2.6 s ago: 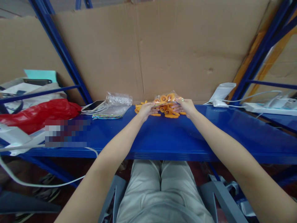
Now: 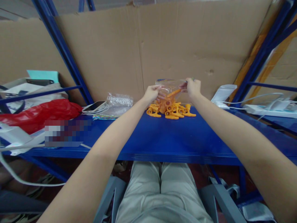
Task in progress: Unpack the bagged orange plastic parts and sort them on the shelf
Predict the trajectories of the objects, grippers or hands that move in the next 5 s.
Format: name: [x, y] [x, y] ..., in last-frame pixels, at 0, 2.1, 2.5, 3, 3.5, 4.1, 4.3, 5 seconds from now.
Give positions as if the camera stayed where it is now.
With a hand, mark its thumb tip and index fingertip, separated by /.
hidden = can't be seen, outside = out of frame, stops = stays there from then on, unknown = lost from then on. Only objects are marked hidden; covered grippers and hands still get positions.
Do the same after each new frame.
clear plastic bag with colorful header: [171, 90] [186, 80] [185, 76] [182, 42] [165, 97] [167, 106] [167, 101] [168, 107]
left hand: [162, 84]/[164, 86] [174, 79]/[180, 83] [171, 78]/[178, 81] [157, 60]/[166, 59] [148, 102]/[158, 99] [158, 112]/[158, 96] [158, 110]/[155, 92] [158, 109]/[153, 94]

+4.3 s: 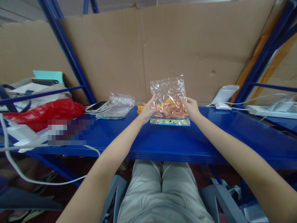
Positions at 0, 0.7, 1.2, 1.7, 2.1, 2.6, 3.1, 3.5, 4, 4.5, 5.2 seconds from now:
clear plastic bag with colorful header: [169, 101] [170, 106] [167, 109] [166, 109] [164, 109] [165, 109] [165, 108] [165, 109] [166, 108] [167, 113] [175, 106]
left hand: [160, 110]/[157, 91] [160, 108]/[156, 94] [152, 99]/[153, 104] [151, 99]/[149, 103] [149, 103]/[147, 103] [153, 102]/[150, 97] [153, 101]/[150, 94] [151, 101]/[151, 96] [152, 102]/[151, 92] [154, 105]/[153, 92] [160, 106]/[158, 96]
right hand: [178, 96]/[179, 101] [180, 94]/[181, 100] [180, 91]/[178, 100] [177, 94]/[177, 102] [175, 96]/[175, 103] [176, 95]/[176, 103] [177, 95]/[176, 101] [177, 96]/[177, 102] [178, 99]/[182, 96] [178, 101]/[176, 94] [187, 98]/[186, 90]

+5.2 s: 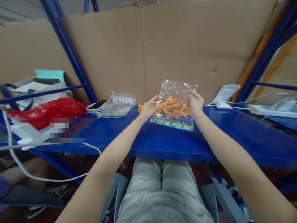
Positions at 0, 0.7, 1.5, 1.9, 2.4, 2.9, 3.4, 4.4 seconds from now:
clear plastic bag with colorful header: [175, 105] [179, 104] [177, 102] [167, 94] [166, 94] [166, 107] [164, 111] [178, 91]
left hand: [161, 105]/[158, 95] [160, 107]/[158, 101] [156, 107]/[156, 108] [148, 102]/[148, 102] [150, 102]/[152, 102] [154, 106]/[153, 106] [146, 97]/[149, 101] [161, 106]/[160, 96]
right hand: [187, 97]/[187, 89] [192, 96]/[194, 87] [189, 93]/[193, 82] [175, 100]/[177, 88] [175, 107]/[171, 92] [172, 105]/[170, 93] [173, 104]/[168, 98] [183, 97]/[187, 82]

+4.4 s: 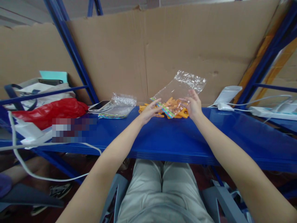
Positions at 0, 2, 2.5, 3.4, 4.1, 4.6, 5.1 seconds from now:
clear plastic bag with colorful header: [179, 93] hidden [122, 105] stops
orange plastic finger-shaped part: hidden hidden hidden hidden hidden [170, 116] [166, 110]
right hand: [184, 99]/[189, 84] [182, 100]/[185, 87] [182, 99]/[183, 88] [184, 104]/[182, 97] [173, 110]/[173, 112] [173, 117]/[170, 112] unknown

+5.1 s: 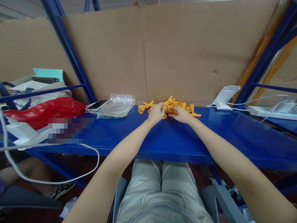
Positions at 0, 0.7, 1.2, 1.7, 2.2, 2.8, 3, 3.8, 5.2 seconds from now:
orange plastic finger-shaped part: [165, 109] [167, 102] [165, 102] [166, 103] [165, 103] [164, 104] [164, 104] [164, 104] [159, 107]
left hand: [164, 106]/[165, 106] [159, 98]/[158, 92] [156, 104]/[159, 96] [155, 105]/[158, 100] [155, 105]/[158, 100] [156, 108]/[158, 102] [157, 108]/[158, 103] [158, 107]/[160, 103] [158, 110]/[157, 106]

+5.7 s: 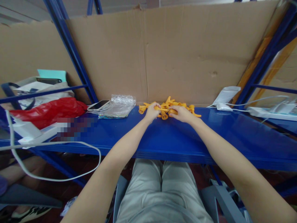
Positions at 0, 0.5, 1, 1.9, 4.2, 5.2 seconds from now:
small orange plastic part: hidden [174, 112] [177, 111] [209, 111] hidden hidden
right hand: [170, 114]/[165, 109] [171, 114]/[168, 111] [175, 113]/[171, 111] [205, 112]/[206, 111] [187, 89]/[184, 92] [167, 107]/[174, 110]

